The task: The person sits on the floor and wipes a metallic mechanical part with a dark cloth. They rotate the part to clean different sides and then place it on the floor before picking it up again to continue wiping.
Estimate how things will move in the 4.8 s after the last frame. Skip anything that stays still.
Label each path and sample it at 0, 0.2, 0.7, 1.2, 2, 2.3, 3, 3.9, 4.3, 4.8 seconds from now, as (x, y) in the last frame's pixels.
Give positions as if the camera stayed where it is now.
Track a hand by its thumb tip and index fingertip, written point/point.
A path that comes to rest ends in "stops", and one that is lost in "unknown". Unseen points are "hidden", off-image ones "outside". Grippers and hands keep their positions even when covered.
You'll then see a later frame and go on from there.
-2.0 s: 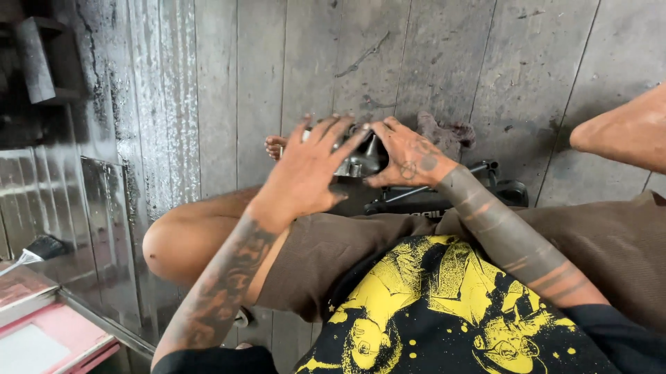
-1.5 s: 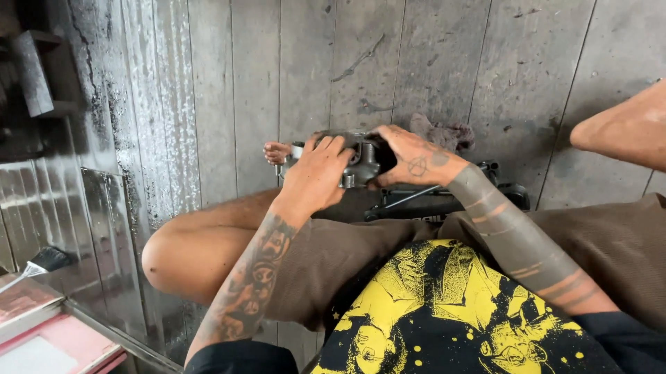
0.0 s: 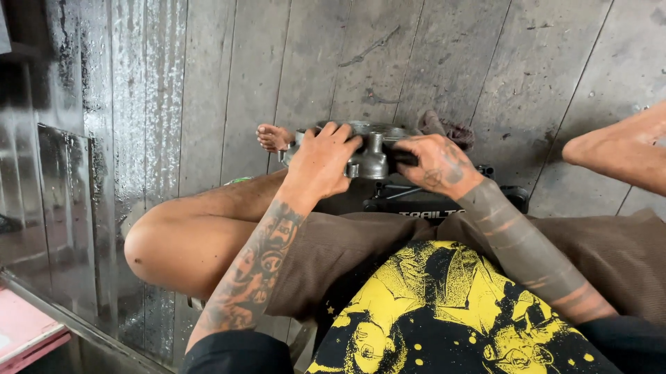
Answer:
silver metal engine crankcase half: (362, 154) (368, 150) (361, 142) (364, 146) (372, 141) (373, 144) (382, 125) (397, 100) (400, 93) (404, 100)
dark brown cloth: (435, 133) (418, 152) (403, 139) (398, 138) (410, 142) (442, 130) (454, 115) (454, 95) (459, 98) (482, 104)
left hand: (340, 175)/(355, 145) (347, 170)/(360, 143) (341, 161)/(350, 135) (349, 172)/(360, 134) (349, 165)/(359, 141) (341, 175)/(362, 142) (340, 181)/(358, 131) (359, 149)/(377, 131) (362, 148)/(380, 120) (383, 147)/(367, 119)
right hand: (395, 164)/(388, 153) (417, 156)/(402, 149) (396, 148)/(384, 121) (400, 136)/(385, 126) (402, 158)/(400, 114) (436, 138)/(425, 138) (465, 115)/(465, 114) (451, 96)/(454, 94) (456, 93)/(461, 98) (501, 89)/(504, 83)

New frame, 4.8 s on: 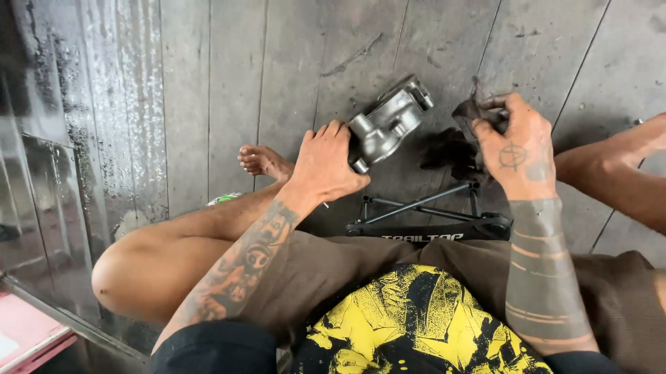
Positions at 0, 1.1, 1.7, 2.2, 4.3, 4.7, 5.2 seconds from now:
silver metal engine crankcase half: (383, 127) (357, 140) (369, 152) (347, 120) (378, 127) (380, 128) (384, 127)
dark brown cloth: (463, 135) (364, 149) (375, 113) (466, 81) (461, 65) (404, 90) (426, 60)
left hand: (363, 177)/(346, 145) (338, 104)/(326, 114) (349, 124)/(348, 95) (299, 114)/(298, 118) (355, 134)/(345, 141) (355, 135)/(344, 144) (342, 118)/(350, 132)
right hand: (482, 121)/(486, 112) (344, 145)/(340, 125) (385, 123)/(391, 102) (416, 97)/(482, 50) (491, 43)/(474, 44) (430, 68)/(419, 94) (473, 30)/(455, 95)

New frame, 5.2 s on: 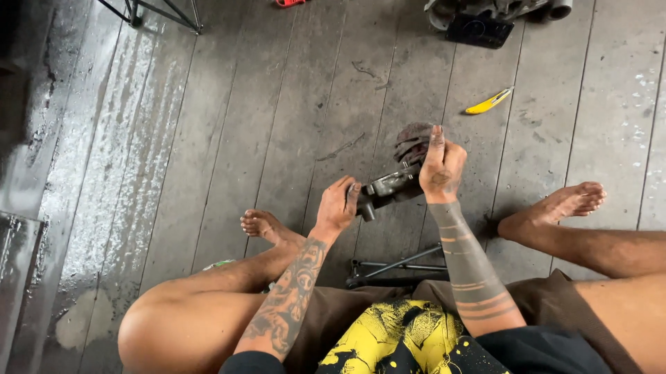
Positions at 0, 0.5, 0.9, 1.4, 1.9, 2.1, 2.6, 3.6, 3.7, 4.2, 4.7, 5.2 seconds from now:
silver metal engine crankcase half: (385, 190) (374, 201) (382, 200) (353, 203) (363, 199) (362, 200) (336, 199) (339, 202) (340, 204) (354, 220) (367, 224) (337, 222)
dark brown cloth: (413, 145) (385, 158) (425, 163) (364, 158) (405, 155) (443, 174) (345, 183) (379, 177) (380, 174) (386, 188) (397, 194) (390, 221)
left hand: (355, 182)/(357, 196) (383, 203)/(363, 206) (366, 208)/(350, 203) (356, 208)/(344, 204) (348, 208)/(336, 203) (346, 202)/(333, 197) (322, 205)/(317, 204) (319, 208)/(316, 210) (319, 206)/(314, 212) (346, 237)/(329, 222) (377, 255)/(353, 230) (281, 222)/(285, 216)
right hand: (442, 129)/(434, 168) (406, 134)/(408, 134) (464, 133)/(438, 127) (362, 168)/(374, 188) (413, 117)/(414, 141) (408, 166)/(410, 170) (349, 143)/(351, 164) (400, 193)/(380, 184) (381, 183)/(372, 173) (397, 202)/(396, 206) (419, 203)/(412, 208) (393, 232)/(398, 213)

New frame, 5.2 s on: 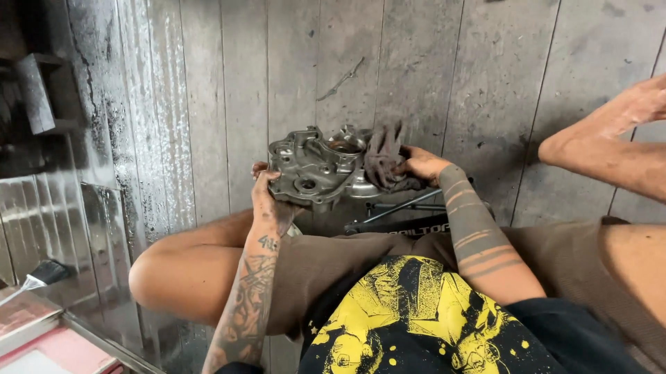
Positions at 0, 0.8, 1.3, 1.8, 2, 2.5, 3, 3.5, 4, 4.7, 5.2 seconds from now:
silver metal engine crankcase half: (325, 166) (364, 139) (371, 120) (382, 106) (383, 103) (377, 101) (365, 105) (359, 96) (358, 92) (370, 101) (357, 103)
dark brown cloth: (387, 158) (433, 119) (431, 100) (451, 96) (453, 98) (483, 75) (398, 78) (333, 110) (324, 109) (377, 145) (350, 126)
left hand: (263, 175)/(273, 167) (337, 177)/(315, 155) (348, 161)/(323, 132) (340, 152)/(323, 131) (342, 149)/(327, 134) (341, 150)/(331, 136) (326, 133)/(322, 134) (317, 128)/(322, 128) (322, 128)/(324, 128) (323, 132)/(329, 132) (310, 133)/(323, 134)
right hand: (387, 170)/(399, 146) (446, 129)/(457, 113) (437, 114)/(437, 87) (466, 110)/(466, 91) (460, 109)/(465, 99) (482, 70)/(509, 66) (391, 78)/(408, 77) (338, 112)/(340, 87) (324, 113)/(338, 99) (387, 167)/(388, 155) (362, 141)/(354, 127)

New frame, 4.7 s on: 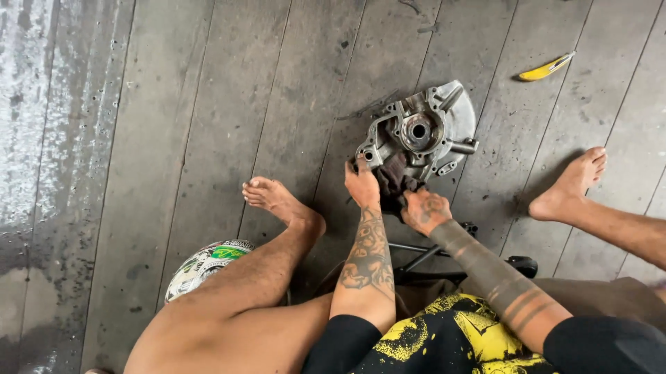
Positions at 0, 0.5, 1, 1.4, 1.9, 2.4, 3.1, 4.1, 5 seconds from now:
silver metal engine crankcase half: (418, 140) (418, 141) (420, 148) (425, 140) (427, 135) (426, 133) (429, 120) (420, 115) (414, 111)
dark brown cloth: (396, 182) (383, 159) (359, 160) (365, 136) (363, 146) (382, 185) (386, 164) (398, 179) (401, 189)
left hand: (355, 159)/(354, 159) (353, 160)/(356, 162) (353, 162)/(363, 161) (346, 159)/(365, 152) (342, 159)/(358, 154) (352, 148)/(368, 152) (381, 150)/(384, 146) (374, 141)/(362, 144) (376, 144)/(353, 138)
right hand: (407, 207)/(406, 194) (395, 178)/(386, 160) (367, 181)/(358, 165) (374, 161)/(371, 151) (374, 160)/(364, 143) (409, 187)/(406, 188) (390, 197)/(386, 178) (416, 211)/(403, 193) (425, 201)/(409, 184)

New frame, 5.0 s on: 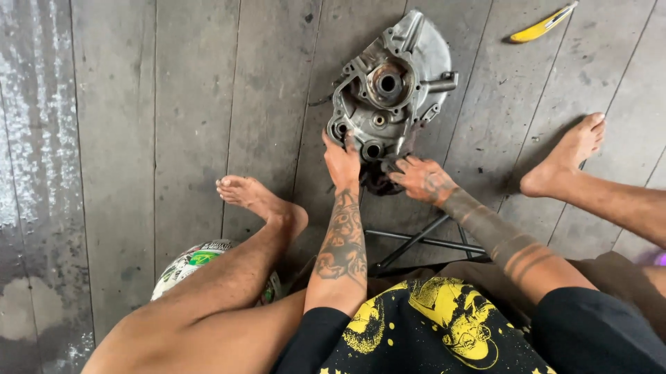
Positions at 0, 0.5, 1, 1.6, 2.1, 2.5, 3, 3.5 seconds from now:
silver metal engine crankcase half: (388, 96) (386, 94) (388, 94) (387, 92) (391, 93) (394, 92) (404, 100) (387, 99)
dark brown cloth: (383, 177) (434, 112) (457, 92) (449, 84) (455, 81) (478, 117) (513, 151) (531, 225)
left hand: (349, 135)/(325, 129) (344, 137)/(325, 127) (345, 130)/(327, 123) (345, 129)/(328, 124) (348, 132)/(329, 122) (355, 128)/(332, 123) (397, 130)/(354, 117) (406, 151)/(398, 130)
right hand: (408, 188)/(391, 171) (439, 128)/(444, 115) (473, 91)/(476, 80) (433, 87)/(438, 71) (446, 95)/(448, 80) (504, 112)/(501, 103) (559, 127)/(546, 117) (568, 200)/(562, 187)

